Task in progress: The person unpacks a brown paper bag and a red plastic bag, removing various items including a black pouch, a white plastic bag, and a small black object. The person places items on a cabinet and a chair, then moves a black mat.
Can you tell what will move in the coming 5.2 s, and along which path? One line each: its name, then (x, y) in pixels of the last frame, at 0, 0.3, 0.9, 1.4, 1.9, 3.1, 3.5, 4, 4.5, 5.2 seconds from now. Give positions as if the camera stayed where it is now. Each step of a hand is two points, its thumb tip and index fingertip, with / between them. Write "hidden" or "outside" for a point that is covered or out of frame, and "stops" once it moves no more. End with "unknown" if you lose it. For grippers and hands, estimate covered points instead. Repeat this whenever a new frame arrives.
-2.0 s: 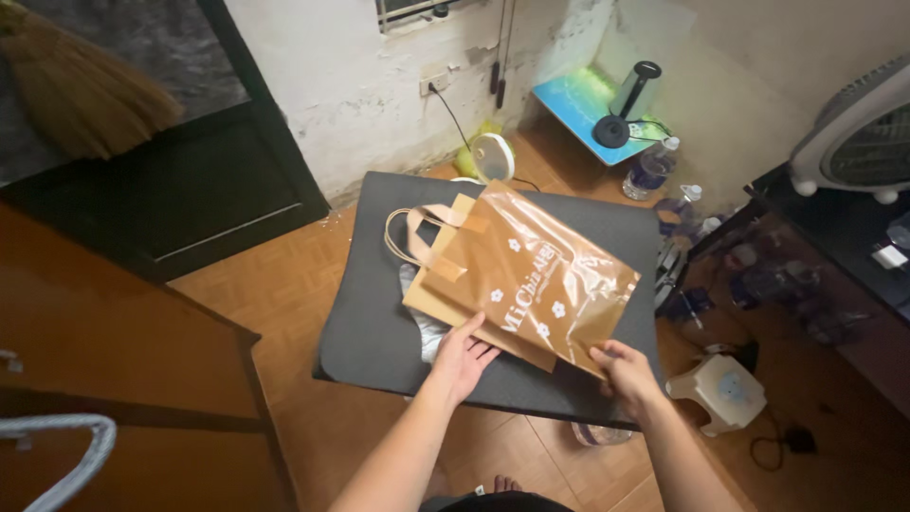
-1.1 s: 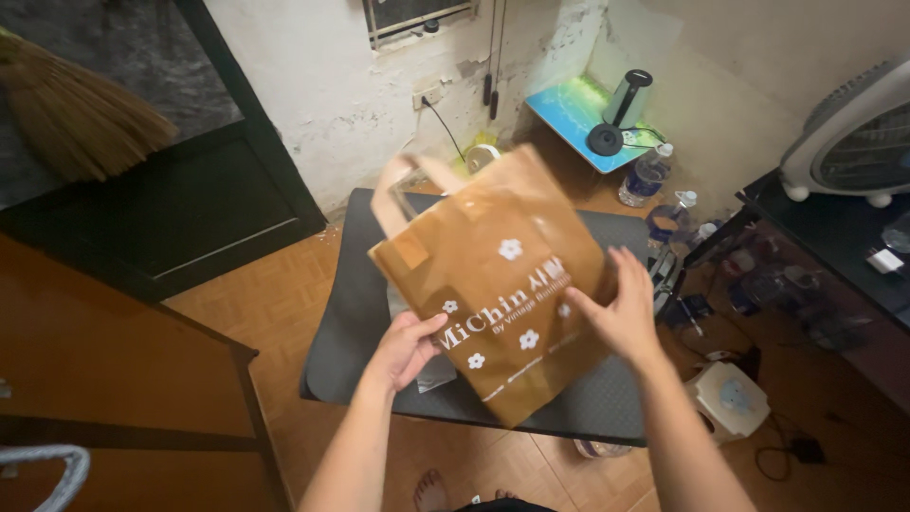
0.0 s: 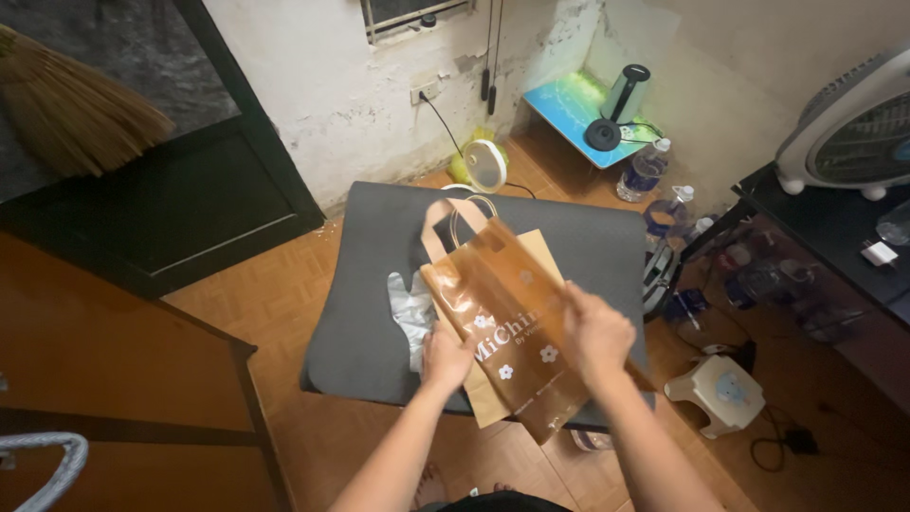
glossy brown MiChin shopping bag: (519, 330) (509, 341) (503, 360) (525, 344) (530, 345) (522, 319) (528, 277) (532, 280) stops
tan kraft paper bag: (500, 341) (500, 341) (500, 341) (500, 341) (500, 341) (511, 320) (519, 276) (530, 282) (506, 294) (506, 294)
left hand: (473, 337)/(447, 329) (460, 336)/(440, 328) (478, 328)/(478, 330) (469, 310)/(470, 319) (446, 303)/(439, 277) (458, 282)/(452, 267) (449, 282)/(447, 279) (421, 341)/(385, 311) (393, 342)/(395, 337) (30, 293)/(6, 252)
right hand: (571, 298)/(562, 289) (489, 365)/(489, 339) (512, 352)/(516, 335) (526, 333)/(528, 335) (535, 334)/(534, 332) (563, 328)/(621, 319) (589, 306)/(584, 307) (596, 299)/(610, 288) (527, 298)/(524, 285) (99, 339)/(55, 299)

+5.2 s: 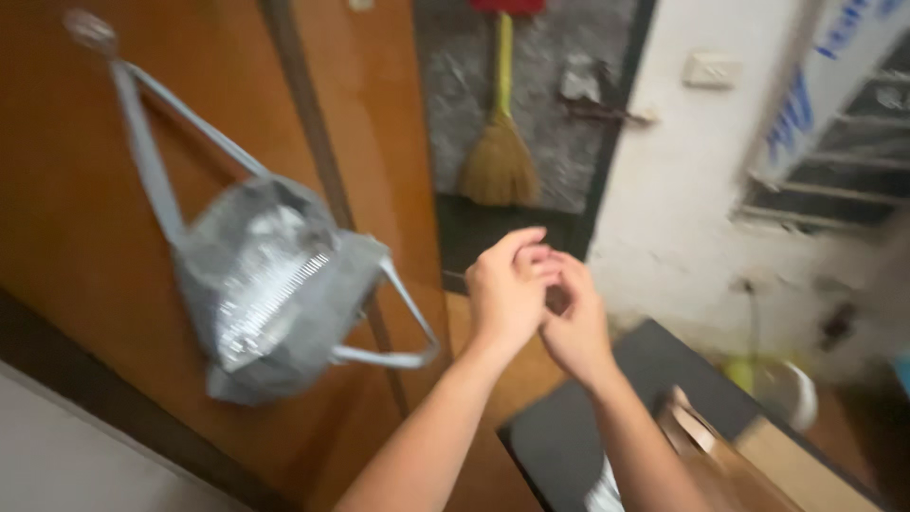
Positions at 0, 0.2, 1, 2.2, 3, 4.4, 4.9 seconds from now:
flat red plastic bag: hidden hidden outside outside outside outside (639, 116)
left hand: (535, 254)/(538, 231) (479, 181)/(481, 134) outside outside outside outside (497, 96)/(501, 144)
right hand: (530, 294)/(535, 263) (468, 214)/(476, 181) outside outside outside outside (666, 106)/(669, 84)

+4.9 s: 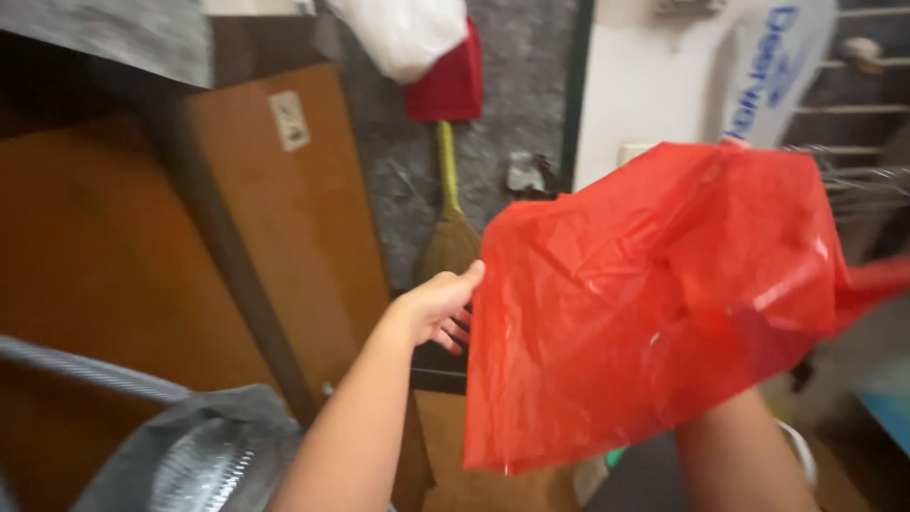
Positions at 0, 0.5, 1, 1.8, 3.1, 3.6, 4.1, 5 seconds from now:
flat red plastic bag: (647, 306) (697, 380) (773, 472) (777, 486) outside outside outside hidden
left hand: (481, 261)/(486, 299) (555, 274)/(564, 281) (612, 322)/(626, 324) (634, 351)/(649, 350) outside (720, 499)/(717, 484) (622, 458)/(616, 436) outside
right hand: (656, 268)/(657, 248) (825, 324)/(830, 298) outside outside outside outside/(746, 503) (620, 463)/(606, 445) outside

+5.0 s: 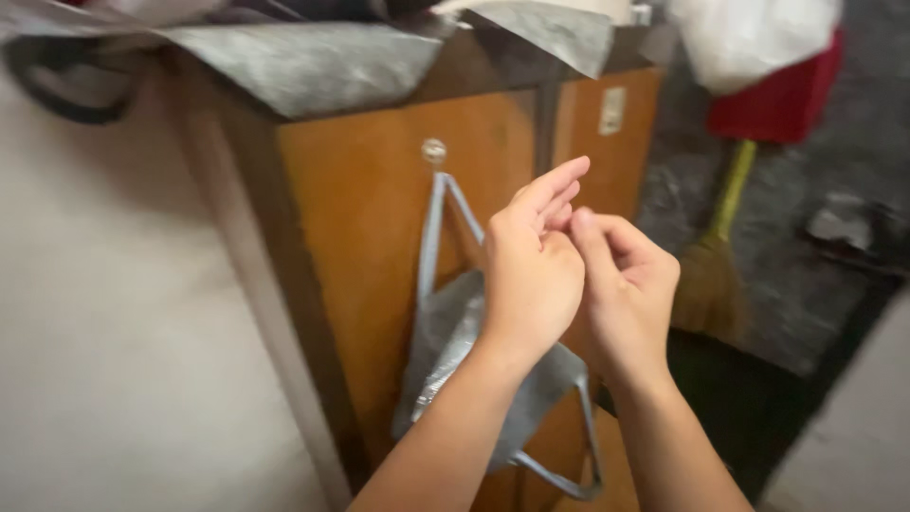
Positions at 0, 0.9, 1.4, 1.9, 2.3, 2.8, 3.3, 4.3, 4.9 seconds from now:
black space-patterned mat: (185, 21) (185, 21) (185, 21) (185, 21) (185, 21) outside outside outside outside
left hand: (560, 231)/(584, 154) outside outside outside outside outside outside outside outside/(842, 24)
right hand: (583, 223)/(560, 226) outside outside outside outside outside outside outside outside

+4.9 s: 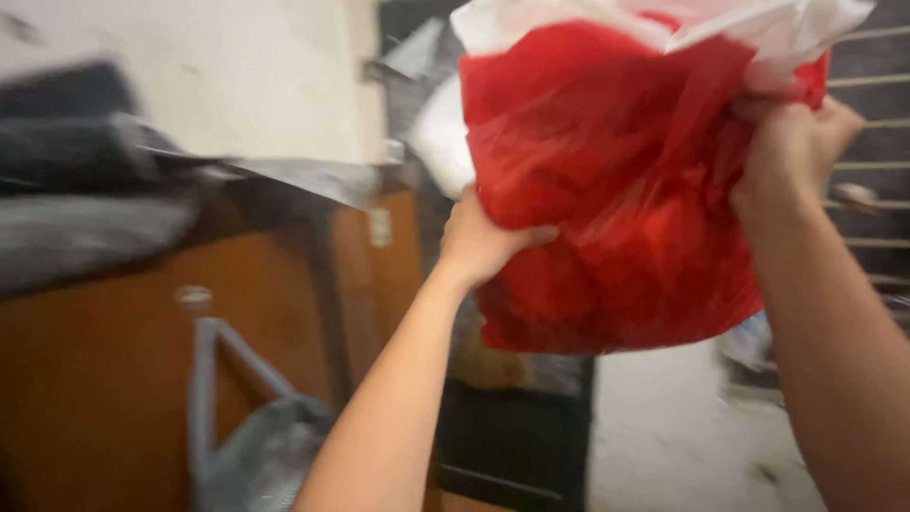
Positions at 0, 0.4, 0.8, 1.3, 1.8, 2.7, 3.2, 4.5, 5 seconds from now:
filled red bag with white plastic bag inside: (619, 185) (831, 352) (863, 501) outside outside outside outside outside outside
blue printed pouch: hidden hidden (903, 424) outside outside outside outside outside outside
left hand: (552, 233)/(492, 175) (715, 404)/(693, 358) outside/(704, 495) outside outside outside outside outside outside
right hand: (773, 95)/(783, 87) outside outside outside outside outside outside outside outside

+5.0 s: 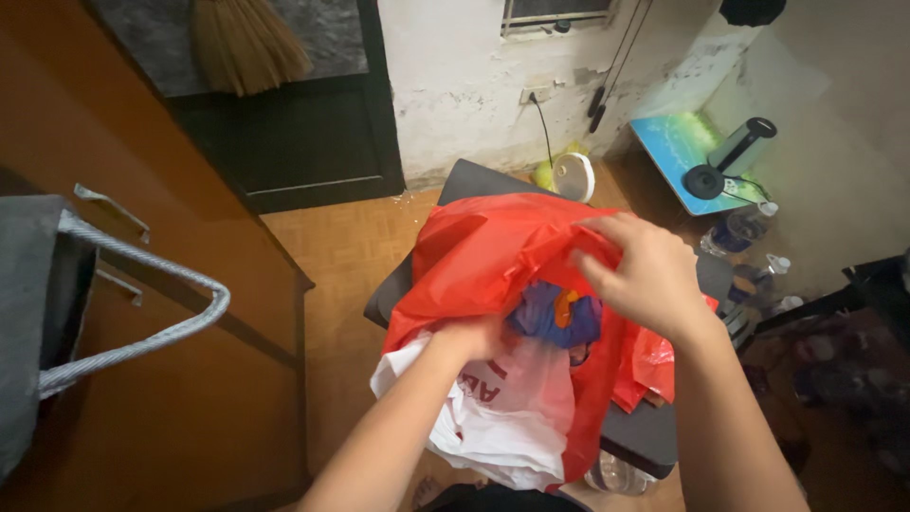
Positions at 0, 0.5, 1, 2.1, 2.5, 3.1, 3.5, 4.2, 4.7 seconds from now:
filled red bag with white plastic bag inside: (505, 327) (534, 325) stops
blue printed pouch: (555, 314) (568, 329) hidden hidden hidden hidden hidden hidden hidden
left hand: (518, 348)/(523, 293) (527, 335)/(537, 312) (498, 322)/(512, 309) (9, 317)/outside unknown
right hand: (582, 260)/(583, 228) (589, 326)/(596, 252) (477, 330)/(476, 313) (31, 319)/outside unknown

